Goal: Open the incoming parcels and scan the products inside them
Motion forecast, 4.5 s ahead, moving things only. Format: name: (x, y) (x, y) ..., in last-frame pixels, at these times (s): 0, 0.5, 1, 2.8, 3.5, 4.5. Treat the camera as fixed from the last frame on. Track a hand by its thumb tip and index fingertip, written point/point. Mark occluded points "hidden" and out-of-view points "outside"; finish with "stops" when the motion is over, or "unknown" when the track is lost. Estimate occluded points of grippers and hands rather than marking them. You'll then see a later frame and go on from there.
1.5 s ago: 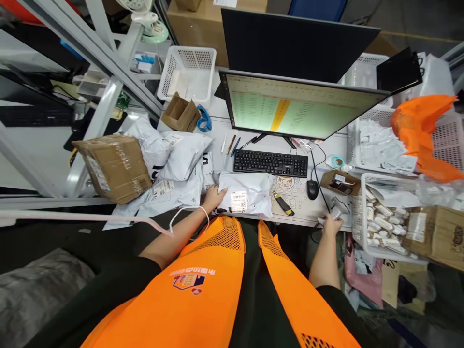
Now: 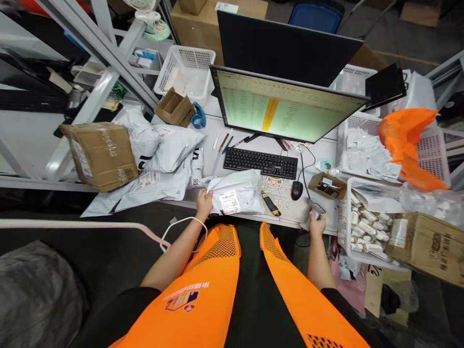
pale blue square box: hidden hidden hidden hidden (253, 200) (240, 206)
left hand: (212, 191)/(212, 194) (211, 183)/(209, 178) (209, 189)/(208, 185) unknown
right hand: (312, 211)/(313, 215) (278, 181)/(279, 174) (275, 177)/(278, 172) (258, 196)/(258, 189) (252, 222)/(261, 227) (244, 217)/(244, 203)

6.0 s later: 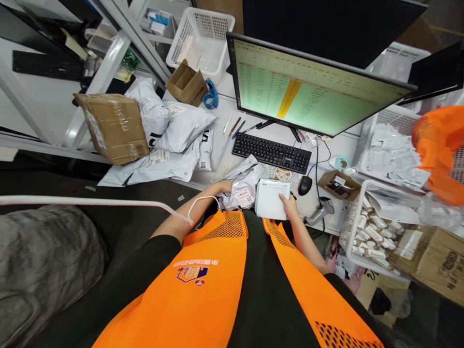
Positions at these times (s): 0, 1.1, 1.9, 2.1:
white plastic mailer bag: (242, 185) (230, 188) (222, 201) (240, 212)
pale blue square box: (272, 199) (263, 186) stops
white and blue beauty product box: hidden (178, 197) (210, 150) (215, 156)
left hand: (242, 190)/(238, 185) (161, 207)/(160, 186) (201, 158)/(196, 151) (207, 164)/(203, 151)
right hand: (280, 194)/(281, 192) (253, 186)/(246, 179) (232, 205)/(236, 203) (247, 221)/(248, 219)

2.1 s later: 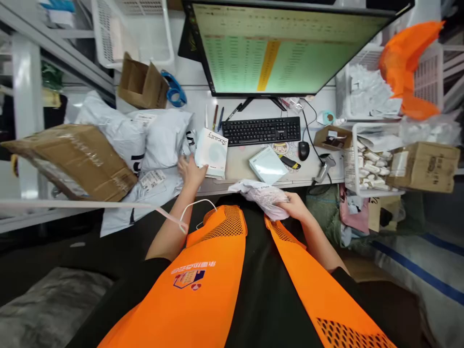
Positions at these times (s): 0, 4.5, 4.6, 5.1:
small pale pink bottle: hidden (294, 175) (291, 175) (339, 161)
left hand: (208, 165)/(197, 154) (301, 173)/(293, 163) (297, 172)/(291, 162) (342, 167)/(344, 160)

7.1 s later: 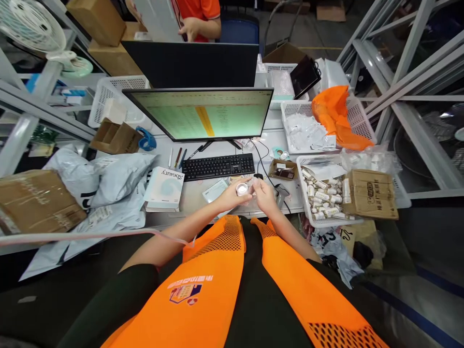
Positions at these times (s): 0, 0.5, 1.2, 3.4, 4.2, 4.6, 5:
small pale pink bottle: (243, 189) (249, 196) (266, 198) hidden hidden hidden hidden
clear bubble wrap pouch: (250, 188) (257, 195) (267, 199) hidden hidden hidden hidden
left hand: (252, 197)/(250, 178) (245, 197)/(248, 196) (267, 199)/(267, 193) (189, 170)/(190, 166) (194, 177)/(189, 170) (198, 177)/(193, 169) (200, 178)/(194, 169)
right hand: (253, 180)/(253, 189) (264, 181)/(260, 188) (261, 201)/(263, 198) (254, 184)/(257, 175) (257, 179)/(260, 172) stops

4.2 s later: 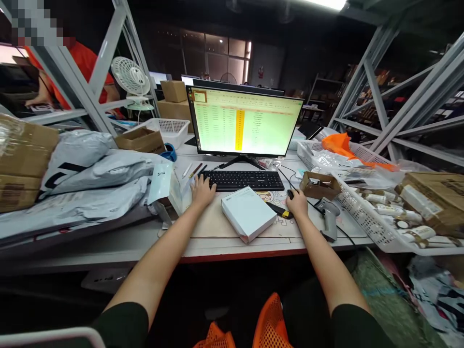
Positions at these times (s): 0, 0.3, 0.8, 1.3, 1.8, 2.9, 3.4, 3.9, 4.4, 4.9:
left hand: (213, 185)/(207, 179) (216, 188)/(211, 181) (217, 189)/(213, 181) (218, 190)/(214, 182) (219, 191)/(215, 183) stops
right hand: (289, 197)/(290, 190) (289, 197)/(291, 191) (288, 199)/(289, 192) (288, 198)/(289, 192) (288, 197)/(290, 190) (288, 198)/(290, 191) (288, 198)/(288, 191) (287, 198)/(288, 191) (268, 188)/(268, 184) (259, 182)/(257, 179)

